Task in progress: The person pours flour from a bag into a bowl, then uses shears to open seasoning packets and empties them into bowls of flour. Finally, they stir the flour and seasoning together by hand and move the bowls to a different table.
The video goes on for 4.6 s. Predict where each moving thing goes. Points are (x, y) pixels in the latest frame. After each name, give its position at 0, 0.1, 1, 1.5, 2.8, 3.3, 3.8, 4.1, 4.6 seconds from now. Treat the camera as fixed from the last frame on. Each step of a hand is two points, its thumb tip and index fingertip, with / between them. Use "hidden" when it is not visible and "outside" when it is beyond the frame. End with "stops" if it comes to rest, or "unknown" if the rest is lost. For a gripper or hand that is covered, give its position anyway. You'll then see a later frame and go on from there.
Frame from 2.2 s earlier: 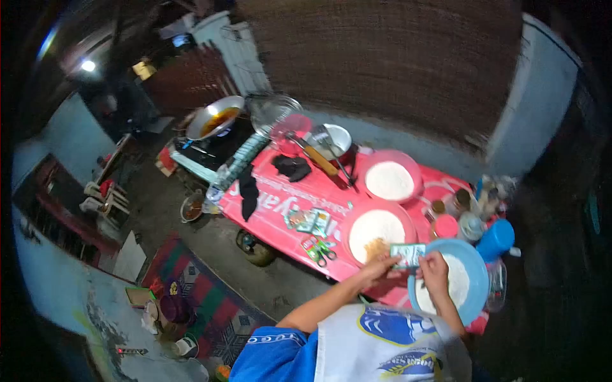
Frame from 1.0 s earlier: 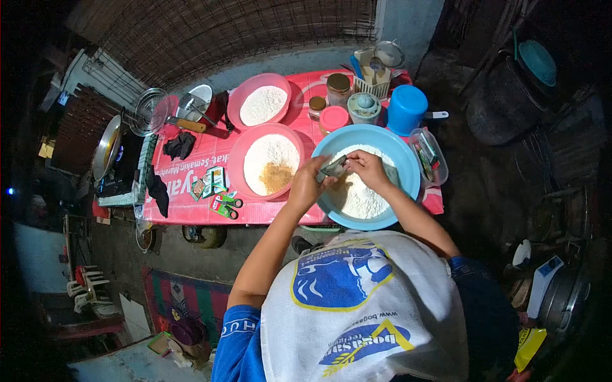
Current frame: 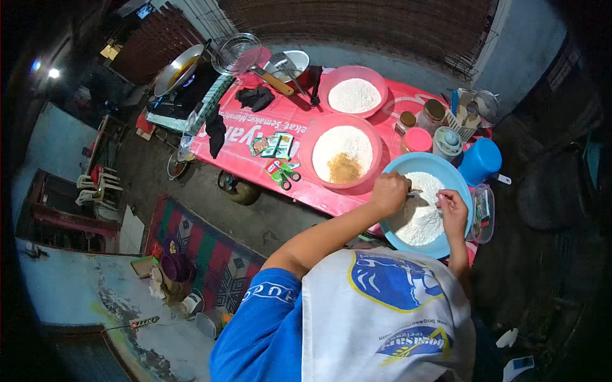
black-handled scissors: (286, 176) (286, 176) (284, 176) (296, 182) (288, 143) (293, 159) (279, 163) (270, 166) (268, 168)
bright green and red seasoning packet: (278, 172) (278, 172) (278, 172) (279, 170) (284, 158) (278, 152) (265, 161) (257, 166) (258, 170)
white and teal seasoning sachet: (414, 193) (414, 194) (257, 146) stops
left hand: (403, 191)/(406, 188) (402, 193)/(406, 190) (255, 145)/(259, 148) (272, 169)/(265, 159) (279, 152)/(283, 154) (272, 143)/(279, 144) unknown
right hand: (440, 197)/(440, 192) (444, 196)/(444, 192) (284, 182)/(288, 174) (295, 189)/(300, 179) (284, 154)/(289, 139) (288, 172)/(292, 160) (277, 172)/(279, 166) (270, 174)/(273, 167) (267, 174)/(272, 164)

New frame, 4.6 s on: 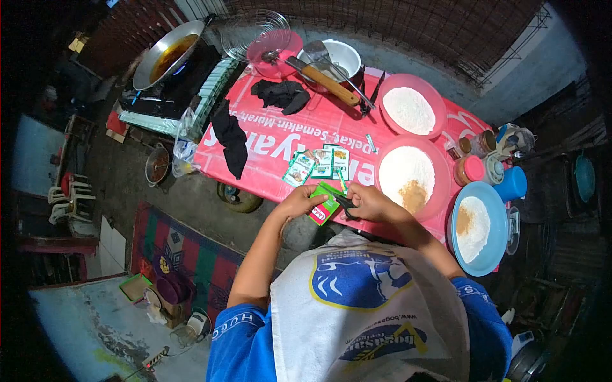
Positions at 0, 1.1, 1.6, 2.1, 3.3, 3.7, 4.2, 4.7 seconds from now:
bright green and red seasoning packet: (325, 203) (427, 200) (489, 214) (486, 217) (490, 218) (486, 218) stops
clear plastic container of packets: (513, 230) (513, 230) (513, 230) (513, 230) (513, 230) (514, 227) (503, 227) (508, 274)
left hand: (328, 196)/(330, 197) (420, 195)/(421, 171) (489, 217)/(499, 193) (483, 217)/(476, 209) (483, 217)/(477, 211) (480, 215)/(475, 208) stops
right hand: (348, 213)/(352, 200) (442, 228)/(440, 224) (487, 217)/(488, 215) (483, 217)/(485, 213) (489, 218)/(490, 216) (522, 252)/(524, 246) (509, 257)/(509, 255) (503, 304)/(507, 301)

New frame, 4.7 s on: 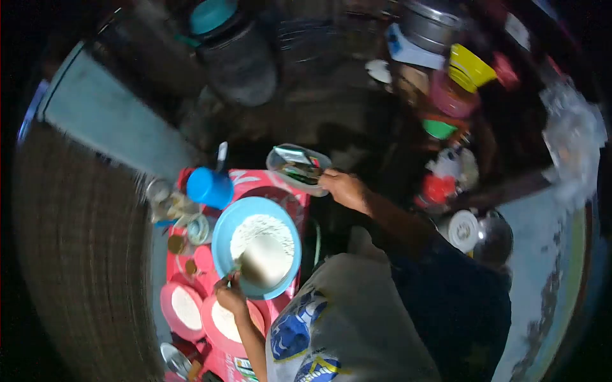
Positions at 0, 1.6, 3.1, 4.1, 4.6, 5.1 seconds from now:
black-handled scissors: (269, 363) (269, 363) (269, 363) (270, 372) (173, 214) hidden
bright green and red seasoning packet: (234, 274) hidden (291, 303) outside outside outside

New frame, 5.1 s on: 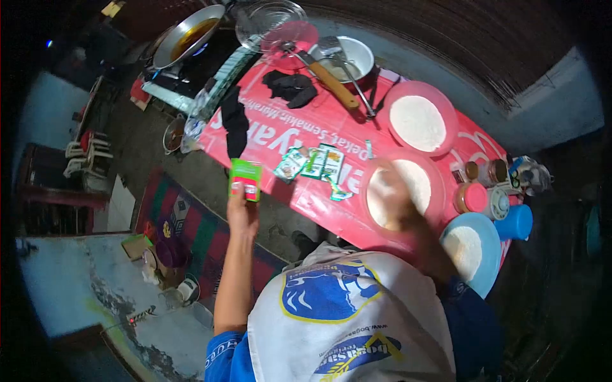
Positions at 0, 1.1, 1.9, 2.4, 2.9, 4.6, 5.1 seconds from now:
bright green and red seasoning packet: (246, 180) (303, 153) (214, 120) (205, 122) (199, 124) hidden hidden
white and teal seasoning sachet: (291, 164) (291, 164) (220, 141) hidden hidden hidden hidden
bunch of empty green-white sachets: (323, 163) (312, 176) (237, 129) hidden hidden hidden hidden
clear plastic trash bag: (196, 126) (196, 126) (196, 126) (197, 116) (203, 120) hidden (202, 106)
left hand: (238, 182)/(245, 176) (308, 163)/(294, 154) (219, 121)/(217, 119) (193, 121)/(190, 120) (196, 128)/(196, 124) unknown
right hand: (387, 184)/(389, 161) (310, 173)/(310, 158) (361, 144)/(365, 136) (222, 118)/(222, 116) (203, 146)/(206, 145) unknown

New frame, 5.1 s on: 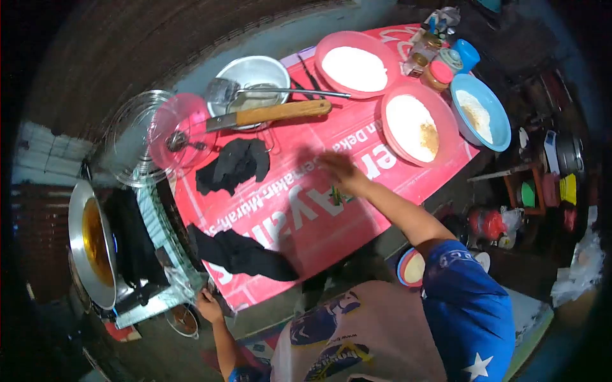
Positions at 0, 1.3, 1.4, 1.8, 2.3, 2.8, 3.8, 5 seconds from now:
blue bowl of flour: (480, 112) (480, 112) (480, 112) (480, 112) (480, 112) (480, 112) (480, 112) (455, 166)
pink bowl of seasoned flour: (418, 124) (418, 124) (418, 124) (418, 124) (418, 124) (418, 124) (418, 124) (355, 282)
clear plastic trash bag: (185, 282) (205, 302) (205, 302) (208, 291) stops
green packet offcut: (337, 197) (355, 212) (354, 217) (238, 300) hidden hidden hidden hidden
left hand: (205, 289)/(205, 292) (192, 330)/(188, 327) (193, 331)/(189, 329) (225, 316)/(221, 322) (219, 331)/(223, 323) (217, 329)/(220, 322) (307, 260)/(289, 253) (343, 317)/(338, 305)
right hand: (327, 177)/(322, 164) (344, 190)/(350, 206) (344, 194)/(349, 211) (211, 288)/(226, 296) (208, 309)/(211, 302) (203, 314)/(203, 306) (403, 268)/(403, 258) (473, 193)/(472, 193)

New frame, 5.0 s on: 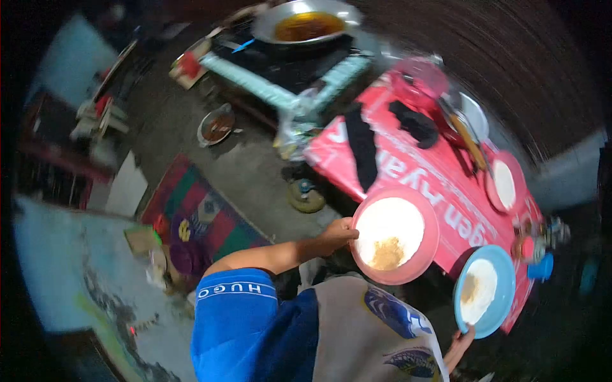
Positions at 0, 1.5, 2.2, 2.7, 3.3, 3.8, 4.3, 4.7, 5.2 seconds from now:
blue bowl of flour: (484, 290) (210, 229) (205, 230) stops
pink bowl of seasoned flour: (394, 234) (229, 275) (219, 265) stops
pink bowl of plain flour: (506, 182) (506, 182) (506, 182) (506, 182) (506, 182) (510, 185) (537, 165) (402, 103) (218, 236)
left hand: (359, 236)/(365, 230) (239, 282)/(239, 282) (227, 266)/(232, 270) (273, 278)/(280, 286) (225, 220)/(229, 220) (316, 220)/(315, 220) (302, 246)/(298, 250) (290, 263)/(289, 265) (312, 302)/(311, 293)
right hand: (468, 322)/(467, 323) (221, 226)/(222, 224) (247, 239)/(247, 237) (292, 237)/(293, 236) (347, 175)/(344, 174) (506, 202)/(502, 203) (538, 198)/(533, 198) (435, 143)/(431, 146) (228, 229)/(228, 227)

